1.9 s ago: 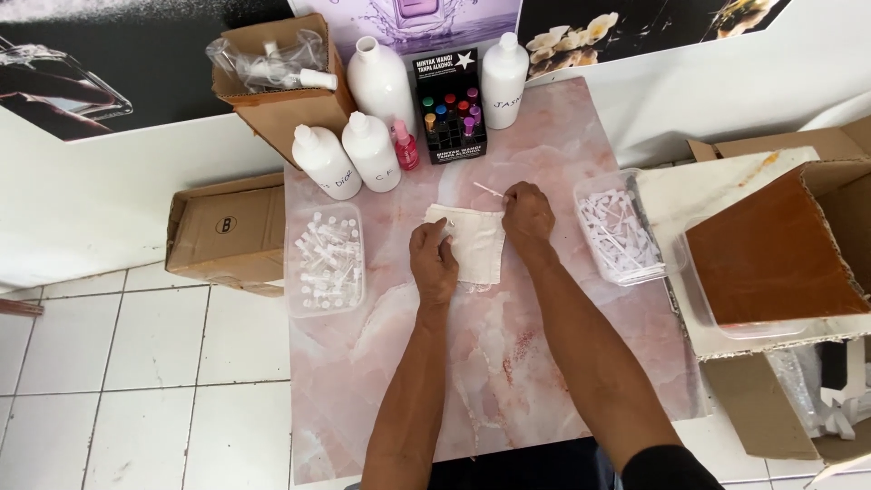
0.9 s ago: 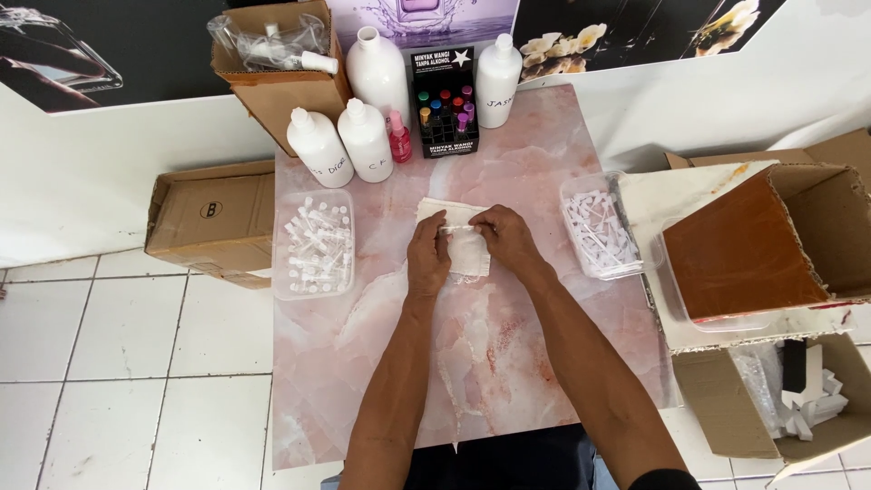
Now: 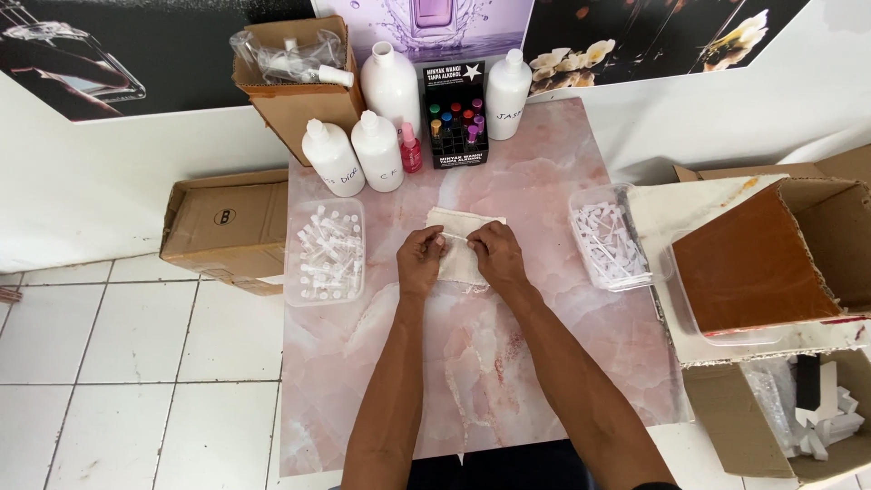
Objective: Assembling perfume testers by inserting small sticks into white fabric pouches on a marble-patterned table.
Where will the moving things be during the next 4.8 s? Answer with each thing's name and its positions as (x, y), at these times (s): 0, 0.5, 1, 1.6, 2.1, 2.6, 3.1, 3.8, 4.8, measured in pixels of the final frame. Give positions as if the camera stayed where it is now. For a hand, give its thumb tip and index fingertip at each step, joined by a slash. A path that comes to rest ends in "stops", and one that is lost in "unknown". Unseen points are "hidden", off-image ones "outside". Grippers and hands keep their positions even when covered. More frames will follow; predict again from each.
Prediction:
left hand: (439, 238)/(440, 227) (450, 244)/(448, 227) (446, 234)/(450, 233) (451, 240)/(443, 224) (432, 221)/(436, 218) (453, 234)/(458, 241) (451, 247)/(443, 231) (450, 237)/(444, 233) (423, 221)/(451, 247)

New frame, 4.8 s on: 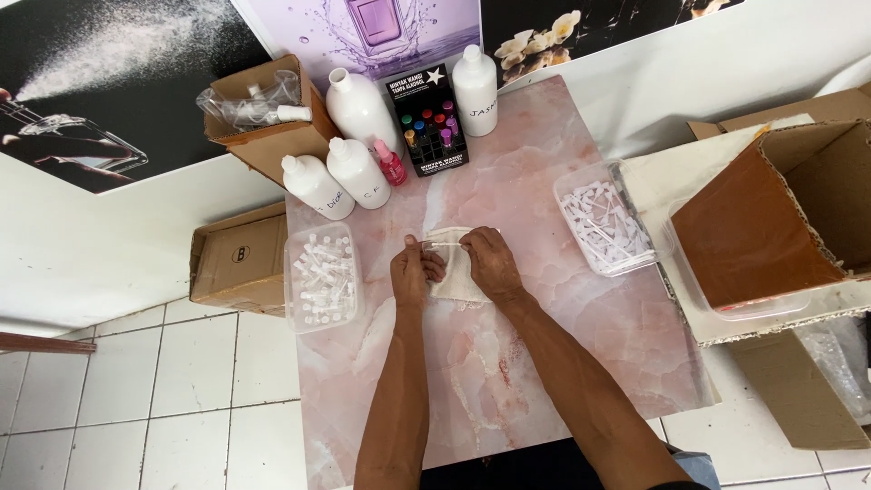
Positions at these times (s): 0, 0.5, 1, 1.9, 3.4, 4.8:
left hand: (405, 234)/(440, 254) (434, 250)/(432, 242) (439, 247)/(435, 239) (434, 243)/(427, 239) (429, 247)/(422, 239) (434, 249)/(432, 242)

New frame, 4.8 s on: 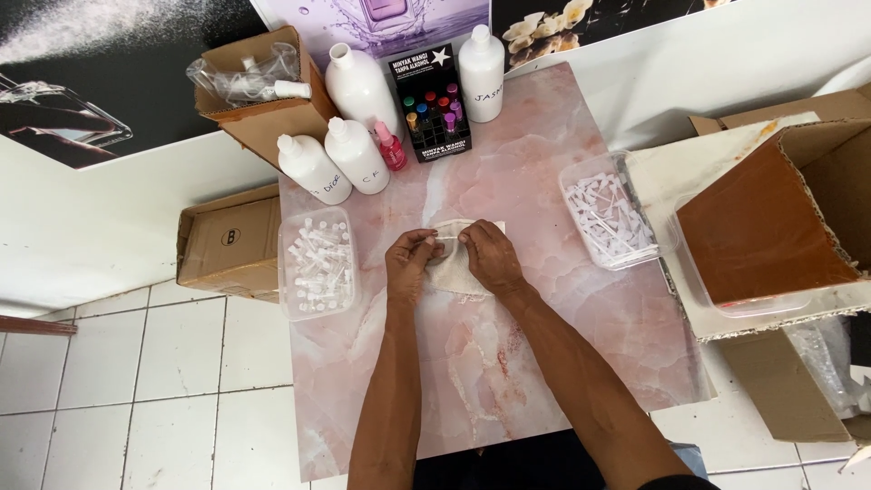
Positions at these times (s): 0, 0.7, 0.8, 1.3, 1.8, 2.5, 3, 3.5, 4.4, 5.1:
thin white plastic stick: (446, 238) (453, 232) (454, 232) (445, 242) (449, 239) (459, 236) (465, 235) (458, 242) (490, 210) (492, 195)
small clear tester vial: (431, 241) (437, 240) (437, 240) hidden hidden (448, 243) (453, 243) (452, 247) (432, 242) (405, 249)
left hand: (434, 237)/(432, 230) (442, 237)/(437, 231) (443, 239)/(437, 230) (431, 234)/(432, 228) (447, 246)/(439, 233) (448, 247)/(450, 232) (451, 246)/(456, 231) (445, 244)/(457, 235) (439, 244)/(431, 232) (416, 242)/(402, 237)
right hand: (462, 233)/(463, 240) (471, 226)/(473, 236) (472, 225)/(473, 237) (459, 239)/(455, 241) (461, 236)/(457, 238) (471, 232)/(467, 237) (468, 235)/(464, 236) (464, 237)/(463, 239) (489, 210)/(503, 192) (452, 264)/(449, 266)

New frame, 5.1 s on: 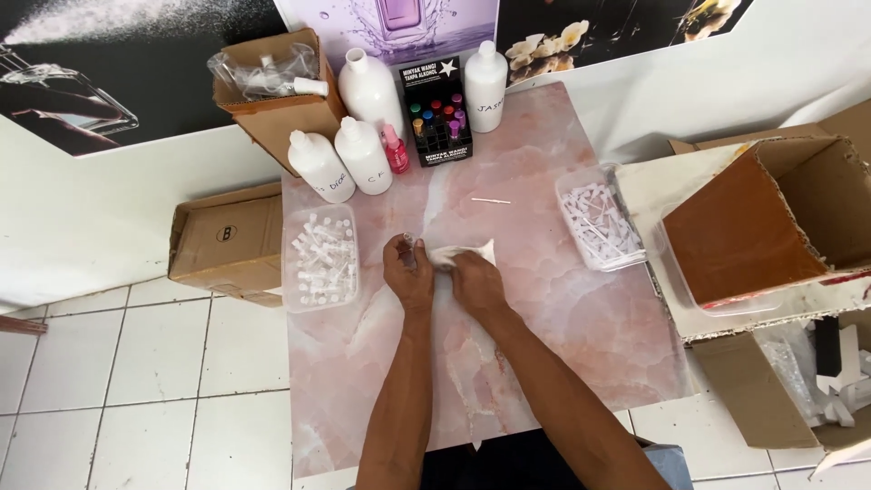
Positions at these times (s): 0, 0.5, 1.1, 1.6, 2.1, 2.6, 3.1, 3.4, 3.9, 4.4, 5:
white fabric cloth: (457, 255) (447, 264) (429, 247) (418, 259) (432, 256) (433, 249) (447, 239) (444, 246) (445, 254) (443, 257) (456, 254)
left hand: (419, 241)/(406, 236) (452, 250)/(442, 240) (441, 250)/(429, 233) (430, 251)/(433, 244) (423, 247)/(428, 241) (431, 251)/(429, 241) (436, 256)/(445, 242) (444, 256)/(446, 246) (444, 264)/(447, 254) (444, 264)/(444, 255) (447, 264)/(444, 245)
right hand: (451, 265)/(448, 267) (451, 250)/(446, 235) (441, 248)/(435, 236) (438, 254)/(433, 238) (441, 254)/(440, 245) (443, 251)/(437, 246) (452, 244)/(445, 241) (439, 253)/(442, 240) (448, 242)/(452, 248) (445, 245)/(450, 248) (449, 246)/(448, 241)

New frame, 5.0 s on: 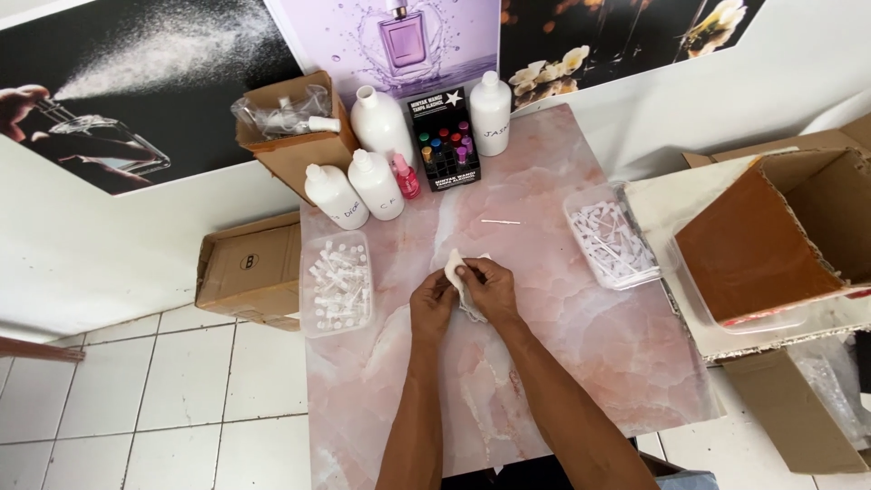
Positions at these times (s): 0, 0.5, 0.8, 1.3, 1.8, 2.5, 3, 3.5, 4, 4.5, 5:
white fabric cloth: (459, 278) (445, 272) (446, 277) (454, 276) (525, 260) (498, 293) (502, 292) (499, 292) (494, 311) stops
small clear tester vial: hidden hidden hidden (428, 277) (433, 277) (444, 258) (452, 258) (448, 261) (506, 270) (531, 256) (556, 241)
left hand: (457, 286)/(453, 268) (445, 277)/(436, 267) (448, 283)/(436, 271) (434, 276)/(427, 268) (439, 277)/(429, 267) (457, 257)/(445, 247) (461, 258)/(451, 245) (457, 260)/(439, 247) (518, 256)/(514, 247) (593, 249)/(597, 235) (601, 245)/(592, 226)
right hand: (458, 268)/(457, 263) (453, 285)/(442, 263) (453, 282)/(444, 267) (463, 272)/(455, 271) (524, 252)/(513, 247) (466, 330)/(464, 316) (471, 321)/(472, 306) (476, 320)/(475, 310) (578, 253)/(573, 246) (607, 241)/(606, 245) (613, 220)/(608, 211)

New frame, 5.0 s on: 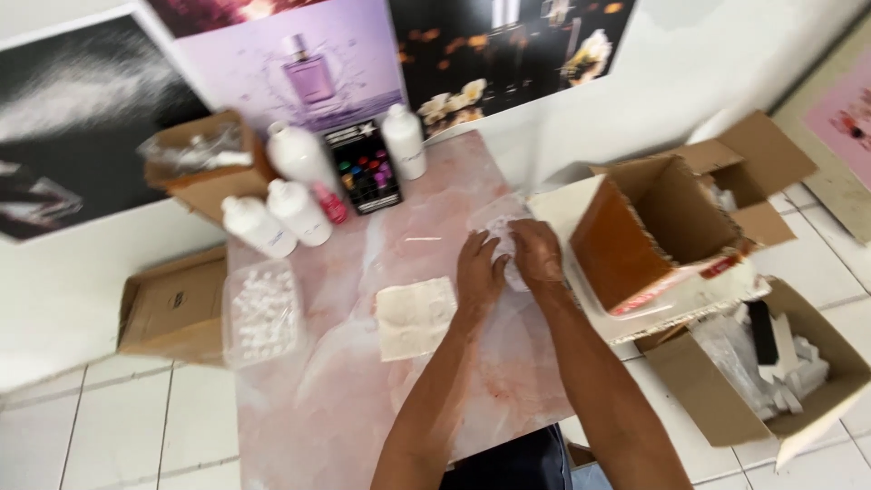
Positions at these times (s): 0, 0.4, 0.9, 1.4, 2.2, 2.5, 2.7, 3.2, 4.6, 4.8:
small clear tester vial: (458, 255) (475, 243) (400, 275) (375, 276) hidden hidden hidden hidden hidden hidden
small white vial cap: hidden (479, 238) (404, 270) (394, 258) hidden hidden hidden hidden hidden hidden
left hand: (508, 255)/(499, 239) (483, 241)/(479, 231) (405, 269)/(401, 262) (378, 276)/(361, 261) (378, 277)/(377, 265) stops
right hand: (514, 231)/(508, 224) (479, 240)/(473, 232) (402, 270)/(398, 263) (394, 259)/(395, 246) (371, 269)/(363, 260) (373, 272)/(363, 266) stops

